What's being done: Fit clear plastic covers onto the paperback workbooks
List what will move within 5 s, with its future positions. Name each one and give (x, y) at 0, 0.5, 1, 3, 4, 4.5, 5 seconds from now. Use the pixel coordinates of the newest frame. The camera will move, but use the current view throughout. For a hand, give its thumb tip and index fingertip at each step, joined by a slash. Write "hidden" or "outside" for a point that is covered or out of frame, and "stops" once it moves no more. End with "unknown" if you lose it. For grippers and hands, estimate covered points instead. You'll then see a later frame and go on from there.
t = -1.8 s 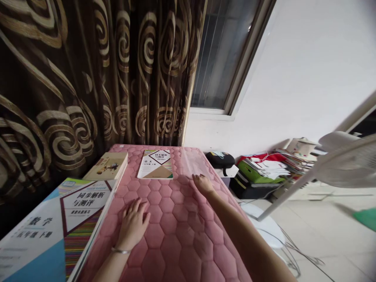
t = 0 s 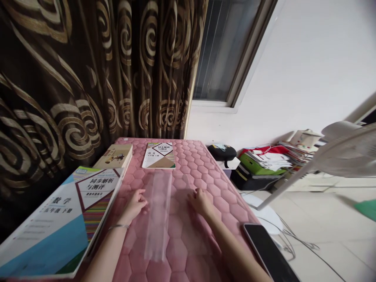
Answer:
white and tan Chinese workbook: (159, 155) (159, 155) (159, 155) hidden (200, 204) stops
left hand: (148, 200)/(146, 192) (125, 197)/(126, 189) (123, 201)/(128, 195) (164, 218)/(165, 199) (164, 216)/(165, 200) (180, 243)/(181, 214) (179, 247)/(180, 218)
right hand: (192, 194)/(193, 191) (215, 193)/(214, 197) (214, 192)/(215, 187) unknown

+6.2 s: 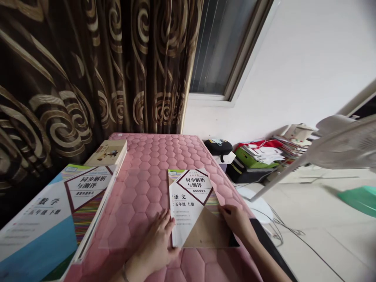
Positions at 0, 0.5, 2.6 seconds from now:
right hand: (220, 206)/(219, 214) (219, 205)/(218, 213) (209, 198)/(219, 203)

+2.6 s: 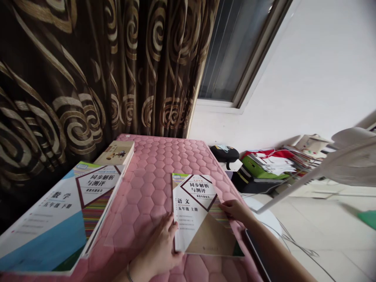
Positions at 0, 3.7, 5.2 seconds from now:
white and tan Chinese workbook: (203, 211) (173, 227) (173, 226)
left hand: (176, 253)/(180, 224) (170, 204)/(169, 189) (144, 269)/(160, 236)
right hand: (215, 205)/(225, 212) (171, 256)/(168, 247) (185, 281)/(172, 240)

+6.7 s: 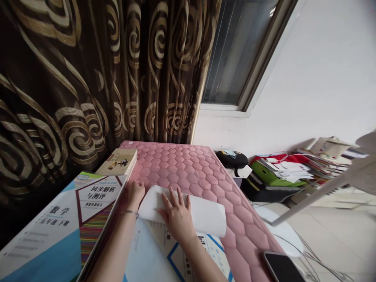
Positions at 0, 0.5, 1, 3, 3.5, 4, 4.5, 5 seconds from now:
clear plastic book cover: (179, 182) (178, 179) (171, 195) (173, 181) stops
white and tan Chinese workbook: (179, 241) (180, 240) (177, 250) (176, 247) (177, 244) stops
left hand: (143, 183)/(145, 186) (154, 177)/(153, 178) (144, 194)/(146, 190) unknown
right hand: (162, 209)/(162, 193) (163, 213)/(158, 197) (154, 232)/(149, 211) (203, 195)/(207, 194) (206, 194)/(209, 197) (209, 193)/(212, 198) stops

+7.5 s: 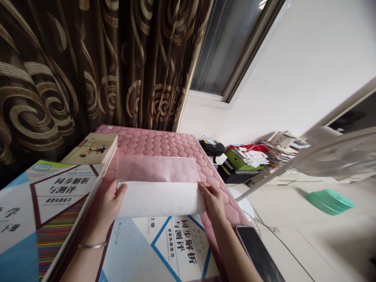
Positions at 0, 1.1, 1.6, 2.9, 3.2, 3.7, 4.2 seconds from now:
left hand: (127, 184)/(126, 187) (125, 183)/(123, 192) (131, 186)/(128, 186) (125, 185)/(124, 191) (125, 184)/(124, 190) (127, 185)/(128, 184) (127, 186)/(126, 177)
right hand: (199, 184)/(200, 186) (202, 185)/(206, 183) (200, 186)/(206, 183) (202, 187)/(203, 193) (203, 187)/(204, 190) (203, 187)/(202, 192) (202, 187)/(203, 188)

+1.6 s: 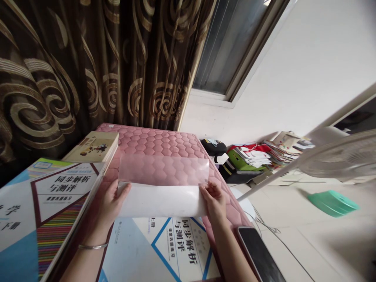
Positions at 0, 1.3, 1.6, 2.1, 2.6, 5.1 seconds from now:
left hand: (131, 185)/(128, 185) (125, 184)/(124, 190) (126, 183)/(124, 189) (127, 184)/(129, 183) (127, 185)/(126, 176) unknown
right hand: (202, 186)/(207, 183) (203, 187)/(205, 194) (204, 187)/(205, 190) (204, 187)/(203, 192) (204, 187)/(204, 189) (201, 189)/(199, 193)

